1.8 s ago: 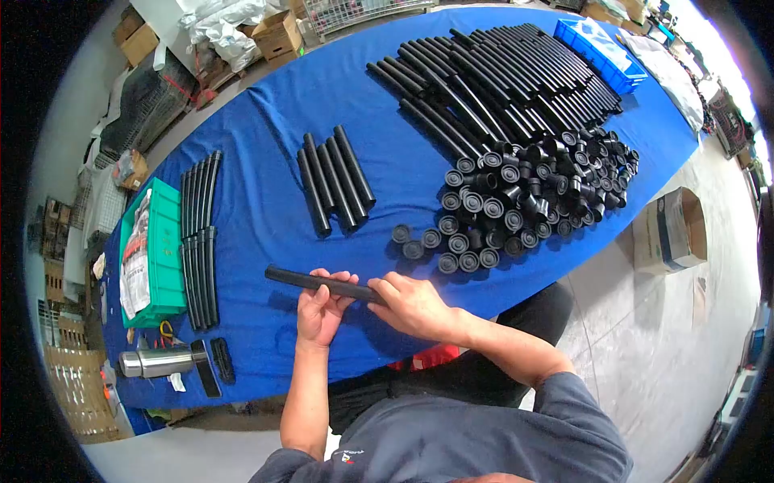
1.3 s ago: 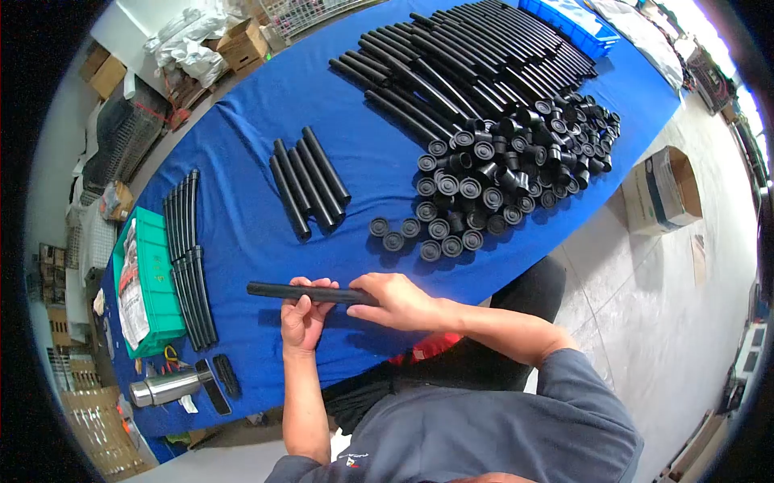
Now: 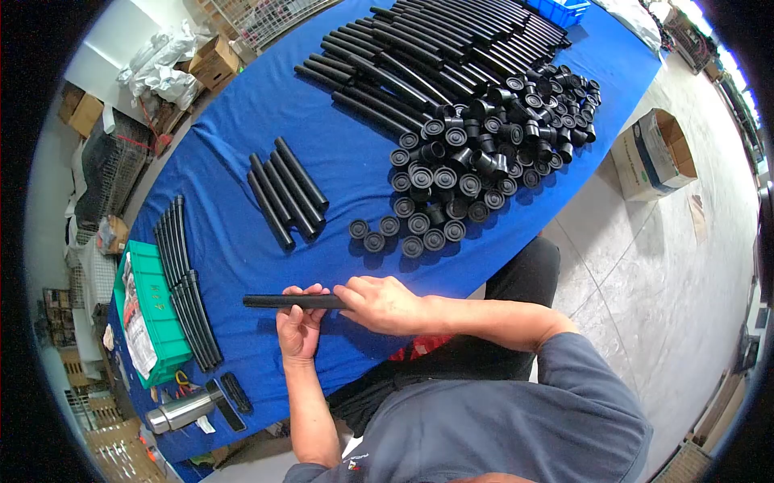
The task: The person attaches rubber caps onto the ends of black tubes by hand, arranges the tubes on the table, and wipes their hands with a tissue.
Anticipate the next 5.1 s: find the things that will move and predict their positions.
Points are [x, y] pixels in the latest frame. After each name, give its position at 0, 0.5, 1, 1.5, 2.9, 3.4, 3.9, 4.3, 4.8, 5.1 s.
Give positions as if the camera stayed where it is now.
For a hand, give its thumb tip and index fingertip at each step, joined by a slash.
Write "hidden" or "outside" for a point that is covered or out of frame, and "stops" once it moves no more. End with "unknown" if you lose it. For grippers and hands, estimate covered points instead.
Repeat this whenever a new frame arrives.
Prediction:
right hand: [347, 318]/[349, 299] [351, 319]/[352, 300] [346, 319]/[352, 301] [354, 320]/[347, 298] [344, 316]/[346, 300] [345, 316]/[345, 295] [344, 318]/[338, 299] [345, 318]/[348, 303] [354, 331]/[328, 280] [569, 458]/outside

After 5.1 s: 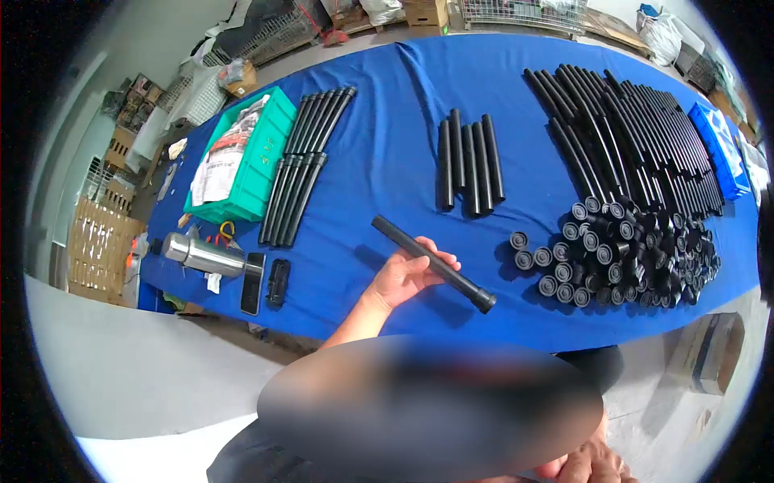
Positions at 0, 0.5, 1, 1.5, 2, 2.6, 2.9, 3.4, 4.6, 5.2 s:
right hand: outside [509, 335]/[514, 294] [474, 303]/[481, 278] [472, 299]/[482, 287] [468, 307]/[482, 279] [471, 302]/[478, 291] [470, 306]/[482, 288] [472, 304]/[476, 294] [470, 309]/[475, 290] [468, 306]/[479, 288]

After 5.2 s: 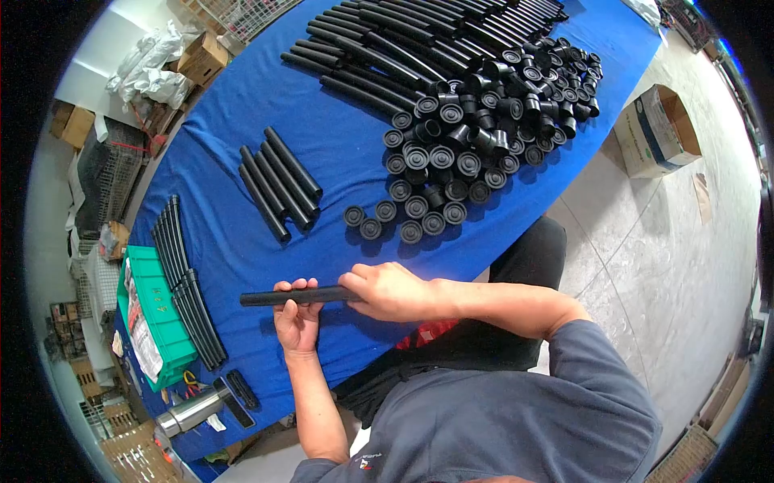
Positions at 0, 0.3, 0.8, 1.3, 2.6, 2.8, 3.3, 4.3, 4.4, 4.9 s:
black tube with fitted cap: [305, 296] [305, 295] [303, 296] [304, 295] [301, 298] [300, 296] [300, 296] [298, 287] [299, 293] [233, 273]
left hand: [293, 306]/[286, 285] [294, 306]/[287, 284] [294, 305]/[288, 284] [292, 303]/[285, 284] [292, 305]/[286, 285] [292, 302]/[287, 286] [293, 304]/[287, 285] [325, 312]/[320, 302] [299, 312]/[287, 299] [238, 288]/[226, 274]
right hand: [352, 310]/[351, 286] [355, 308]/[349, 283] [354, 307]/[350, 288] [356, 301]/[349, 281] [350, 309]/[347, 293] [350, 303]/[343, 283] [351, 307]/[351, 288] [346, 292]/[346, 278] [346, 296]/[345, 281] [351, 319]/[339, 275]

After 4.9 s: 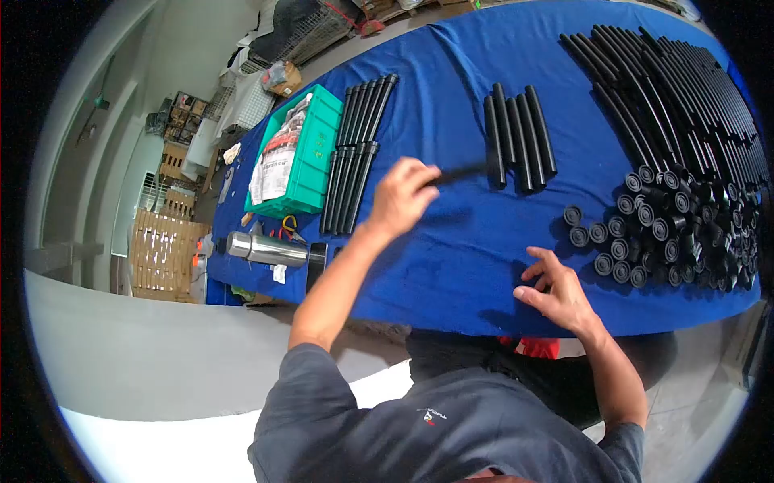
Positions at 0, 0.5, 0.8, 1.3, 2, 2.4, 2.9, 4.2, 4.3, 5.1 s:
black tube with fitted cap: [445, 178] [390, 99] [393, 101] stops
black tube: [495, 141] [495, 141] [495, 141] [495, 141] [495, 141] [488, 140] [453, 231] [503, 305] [509, 304] [505, 291]
left hand: [435, 192]/[435, 173] [396, 101]/[384, 94] [395, 103]/[387, 99] [388, 103]/[384, 98] [502, 157]/[480, 131] [492, 175]/[470, 146] [479, 259]/[468, 239] [477, 306]/[500, 290] [483, 309]/[504, 288] [485, 294]/[488, 279]
right hand: [518, 294]/[531, 251] [522, 294]/[526, 260] [523, 296]/[526, 262] [522, 295]/[525, 263] [519, 306]/[524, 284] [538, 278]/[557, 269] [565, 215]/[568, 208] [504, 325]/[508, 267] [507, 326]/[508, 276] [513, 313]/[507, 288]

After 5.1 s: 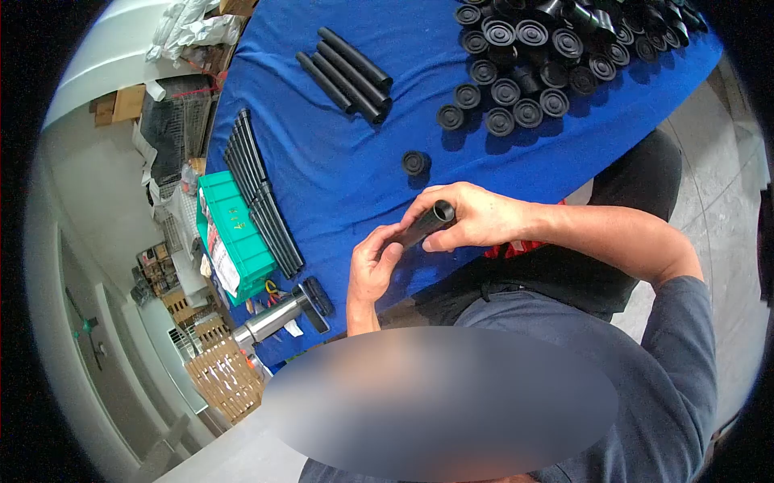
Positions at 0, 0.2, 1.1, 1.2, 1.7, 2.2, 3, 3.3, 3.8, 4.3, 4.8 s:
black tube: [418, 229] [415, 236] [414, 251] [425, 247] [421, 249] [423, 252] [414, 243] [414, 247] [410, 246] [395, 231] [337, 235]
left hand: [404, 246]/[403, 227] [409, 255]/[404, 232] [415, 265]/[410, 239] [422, 264]/[417, 236] [416, 270]/[411, 247] [415, 275]/[418, 252] [412, 267]/[407, 238] [404, 264]/[404, 245] [393, 246]/[409, 243] [392, 249]/[433, 244] [352, 228]/[347, 216]
right hand: [429, 252]/[409, 231] [425, 241]/[411, 216] [430, 270]/[391, 231] [431, 276]/[396, 240] [435, 270]/[408, 251] [435, 275]/[410, 257] [427, 260]/[404, 240] [429, 266]/[405, 244] [424, 259]/[408, 238] [427, 239]/[417, 215] [417, 183]/[380, 157]

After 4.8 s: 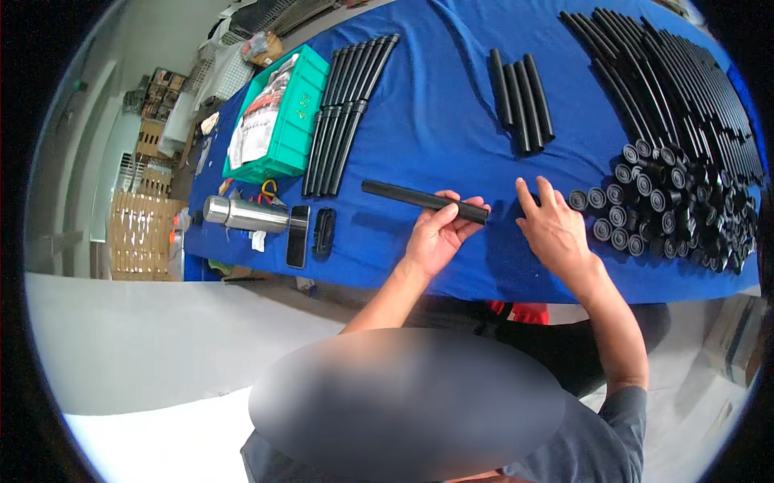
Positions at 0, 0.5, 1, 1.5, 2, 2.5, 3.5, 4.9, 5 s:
black tube: [426, 200] [446, 195] [467, 189] [466, 191] [469, 190] [485, 199] [482, 211] stops
black rubber cap: [533, 200] [530, 225] [537, 219] [536, 221] [534, 222] [545, 235] hidden hidden hidden
left hand: [452, 207]/[454, 195] [481, 209]/[479, 190] [496, 204]/[496, 189] [501, 206]/[499, 191] [501, 206]/[500, 191] [496, 206]/[499, 186] [458, 206]/[462, 187] [471, 206]/[477, 191] [468, 208]/[474, 192]
right hand: [526, 220]/[524, 182] [524, 233]/[529, 215] [532, 230]/[536, 210] [527, 230]/[533, 208] [524, 230]/[531, 208] [526, 239]/[534, 216] [519, 250]/[529, 225] stops

